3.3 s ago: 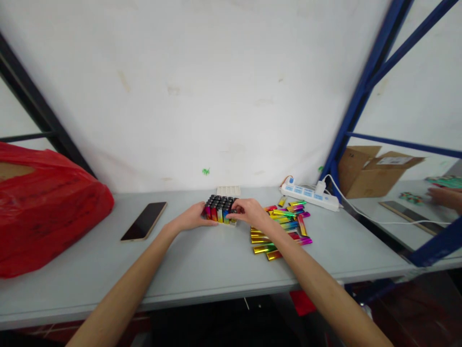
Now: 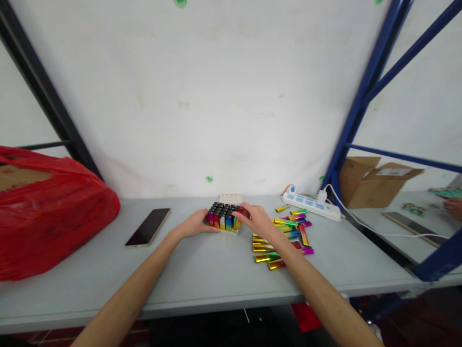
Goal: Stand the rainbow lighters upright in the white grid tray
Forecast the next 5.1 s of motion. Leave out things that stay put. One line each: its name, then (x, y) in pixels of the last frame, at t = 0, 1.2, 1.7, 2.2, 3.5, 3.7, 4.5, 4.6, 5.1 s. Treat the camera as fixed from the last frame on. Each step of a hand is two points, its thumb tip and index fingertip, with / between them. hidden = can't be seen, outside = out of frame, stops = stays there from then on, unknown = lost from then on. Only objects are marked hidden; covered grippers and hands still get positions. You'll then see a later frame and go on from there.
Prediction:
white grid tray full of lighters: (223, 220) (223, 220) (224, 219) (225, 217) (232, 196) stops
white grid tray: (230, 199) (230, 199) (230, 199) (238, 200) (237, 210) (235, 221) stops
red and gold lighter: (242, 213) (235, 224) (235, 224) (235, 224) (243, 196) (243, 201) stops
silver and gold lighter: (281, 209) (281, 209) (281, 209) (281, 209) (281, 209) (281, 209) (271, 206) (270, 206) (263, 204)
left hand: (220, 230)/(217, 219) (219, 231)/(216, 219) (219, 231)/(217, 219) (220, 230)/(218, 217) (231, 208)/(227, 205) (228, 210)/(221, 206) (221, 218)/(221, 219) (224, 225)/(221, 219) (226, 236)/(223, 220)
right hand: (233, 214)/(239, 215) (238, 210)/(237, 203) (242, 212)/(241, 209) (244, 210)/(243, 202) (247, 215)/(245, 215) (244, 227)/(242, 228) (264, 210)/(264, 210) (264, 212)/(261, 207) (266, 207)/(262, 204)

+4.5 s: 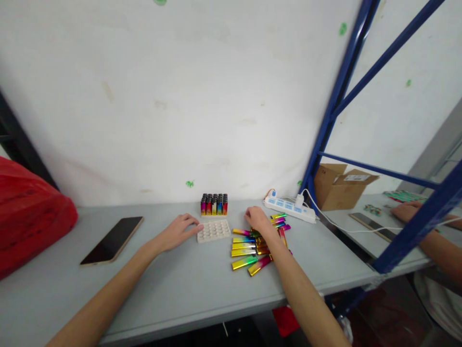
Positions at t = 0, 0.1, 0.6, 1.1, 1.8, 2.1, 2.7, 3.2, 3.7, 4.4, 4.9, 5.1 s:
silver and gold lighter: (253, 211) (252, 211) (246, 210) (235, 205) (231, 208) (223, 216) (208, 221) stops
magenta and gold lighter: hidden hidden hidden hidden hidden hidden (242, 228) (243, 223) (237, 212) (231, 209) (232, 214) (231, 213)
left hand: (201, 227)/(201, 227) (203, 234)/(201, 227) (205, 246)/(203, 229) (209, 247)/(205, 229) (209, 247)/(207, 228) (208, 247)/(208, 228) (207, 246)/(209, 228) (206, 244)/(204, 230) (207, 244)/(199, 237) (206, 245)/(204, 232) stops
right hand: (246, 216)/(247, 215) (246, 218)/(243, 213) (248, 212)/(245, 210) (230, 204)/(231, 213) (225, 207)/(227, 217) (215, 216)/(218, 220) (206, 224)/(207, 223) (240, 226)/(242, 223) (231, 213)/(231, 206) (224, 205)/(223, 216) (225, 212)/(231, 223) (223, 211)/(228, 221)

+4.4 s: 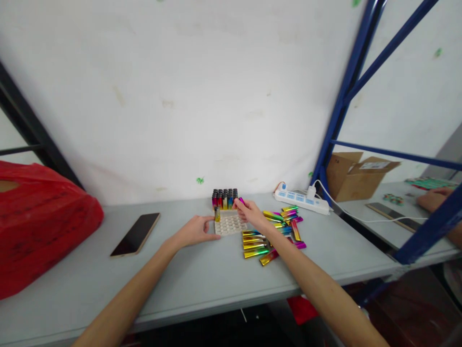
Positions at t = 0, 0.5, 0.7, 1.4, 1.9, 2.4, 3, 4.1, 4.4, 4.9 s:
magenta and gold lighter: (242, 202) (243, 207) (242, 207) (223, 216) (217, 215) stops
silver and gold lighter: hidden hidden hidden (267, 218) (267, 218) (263, 216) (258, 214) (244, 201) (237, 206) (238, 209)
right hand: (235, 199)/(234, 210) (236, 205)/(242, 216) (234, 204)/(240, 214) (220, 217)/(222, 219) (217, 219)/(223, 218) (266, 212)/(262, 207) (259, 212)/(258, 210) (245, 195)/(247, 199) (237, 203)/(239, 198) (228, 209)/(238, 218)

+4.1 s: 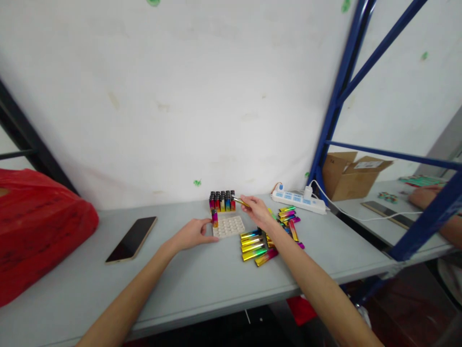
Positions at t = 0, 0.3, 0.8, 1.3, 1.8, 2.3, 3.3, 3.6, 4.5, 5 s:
silver and gold lighter: (242, 202) (235, 208) (235, 211) (232, 213) (233, 211) (222, 221) (216, 223) stops
magenta and gold lighter: (266, 216) (266, 216) (266, 216) (266, 216) (266, 216) (266, 216) (248, 208) (236, 210) (237, 215) (233, 213)
right hand: (242, 197)/(244, 201) (235, 205)/(236, 200) (226, 211)/(236, 220) (226, 212)/(235, 220) (226, 210)/(230, 218) (218, 217)/(222, 223) (249, 211)/(248, 208) (231, 213)/(234, 210) (227, 211)/(236, 223) (224, 213)/(228, 219)

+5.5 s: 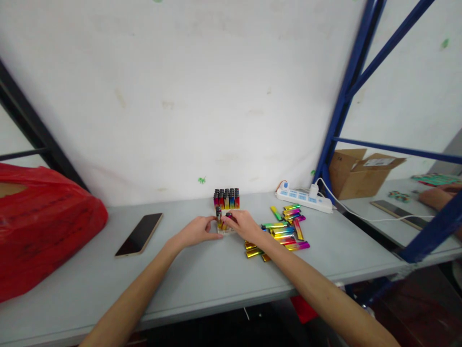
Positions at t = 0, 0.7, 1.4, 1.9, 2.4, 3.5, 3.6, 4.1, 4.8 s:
green and gold lighter: (276, 213) (276, 213) (250, 213) (243, 196) (241, 207) (235, 217) (233, 213) (221, 225) (222, 225)
right hand: (221, 218)/(228, 224) (240, 204)/(244, 206) (248, 204)/(246, 204) (246, 204)/(245, 199) (234, 207)/(236, 203) (232, 204)/(228, 216) (226, 213)/(227, 218) (218, 223)/(219, 221) (218, 222)/(222, 220)

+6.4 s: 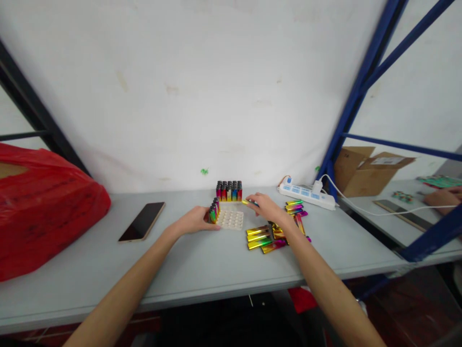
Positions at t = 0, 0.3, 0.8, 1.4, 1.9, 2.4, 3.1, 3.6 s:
blue and gold lighter: (250, 202) (245, 200) (248, 205) (244, 203) (236, 204) (228, 204) stops
right hand: (248, 205)/(246, 203) (239, 203)/(239, 200) (243, 191)/(243, 204) (237, 200)/(242, 210) (230, 202)/(236, 209) (226, 209)/(229, 208) (266, 198)/(270, 201) (271, 239)/(267, 217)

